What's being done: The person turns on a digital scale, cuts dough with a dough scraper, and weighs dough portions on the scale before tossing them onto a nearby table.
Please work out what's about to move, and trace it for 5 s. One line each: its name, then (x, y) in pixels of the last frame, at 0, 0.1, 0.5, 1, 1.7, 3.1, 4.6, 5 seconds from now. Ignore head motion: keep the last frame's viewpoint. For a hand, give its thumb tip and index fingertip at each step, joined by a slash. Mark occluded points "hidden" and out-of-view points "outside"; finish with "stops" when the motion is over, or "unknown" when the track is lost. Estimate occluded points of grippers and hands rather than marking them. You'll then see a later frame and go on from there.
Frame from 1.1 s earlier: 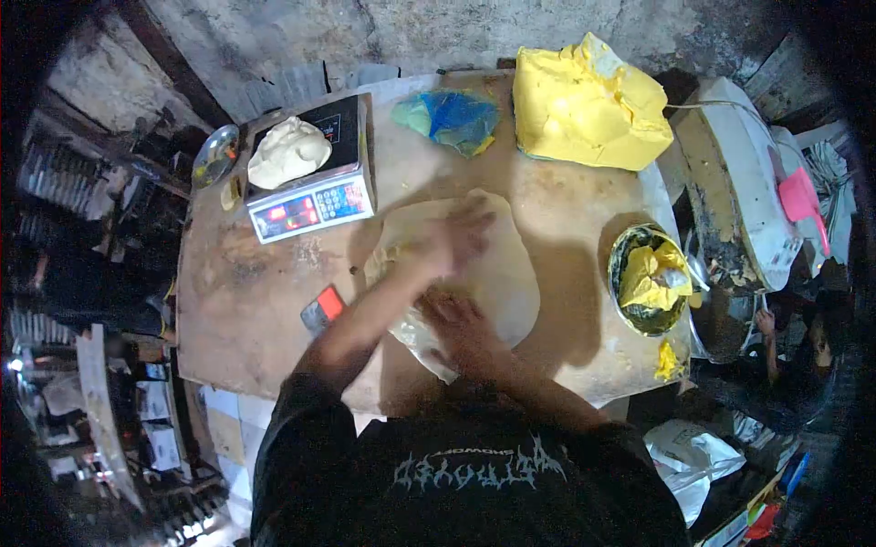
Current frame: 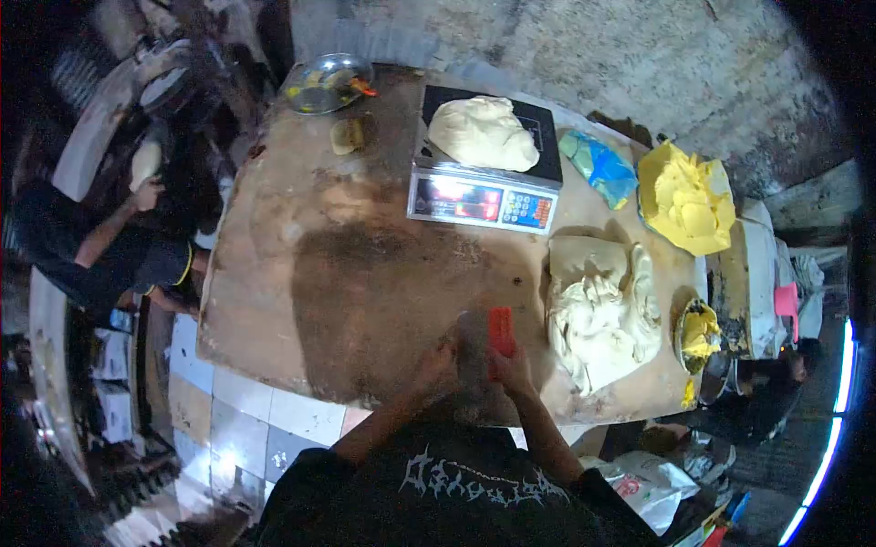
dough scraper with red handle: (487, 342) (535, 354) (595, 275) (410, 81) (631, 444) (675, 295) (630, 226) (495, 327)
left hand: (453, 342)/(451, 350) (467, 335)/(463, 337) (440, 126)/(430, 118) (394, 256)/(400, 253) (613, 349)/(608, 327) (600, 323)/(599, 305) (581, 318)/(575, 283) (415, 348)/(422, 329)
right hand: (487, 343)/(493, 337) (538, 359)/(542, 351) (598, 287)/(607, 280) (402, 71)/(411, 62) (637, 447)/(648, 445) (675, 316)/(703, 314) (630, 236)/(666, 240) (509, 253)/(516, 230)

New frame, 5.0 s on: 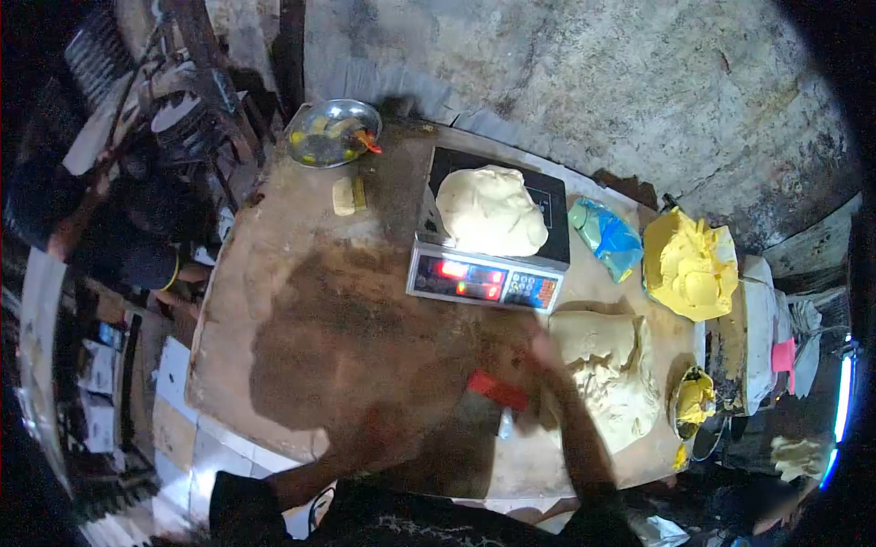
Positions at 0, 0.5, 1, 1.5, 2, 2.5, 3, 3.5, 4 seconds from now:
dough scraper with red handle: (495, 401) (495, 401) (495, 401) (495, 401) (481, 422) (454, 469) (662, 438) (578, 395) (656, 453)
rounded dough portion: (490, 211) (489, 213) (601, 147) (113, 338) (278, 241) (286, 249) stops
small dough piece: hidden hidden hidden hidden hidden hidden hidden (488, 454) (508, 440)
left hand: (408, 428)/(416, 411) (432, 227)/(437, 211) (462, 206)/(505, 214) (103, 366)/(87, 316) (237, 247)/(242, 242) (544, 350)/(544, 342) (576, 400)/(566, 381) (456, 483)/(446, 467) (554, 458)/(561, 432)
right hand: (510, 340)/(519, 314) (476, 190)/(471, 162) (657, 114)/(662, 57) (507, 449)/(517, 413) (467, 416)/(477, 383) (455, 477)/(482, 458) (664, 446)/(670, 428) (574, 396)/(571, 386) (660, 456)/(674, 444)

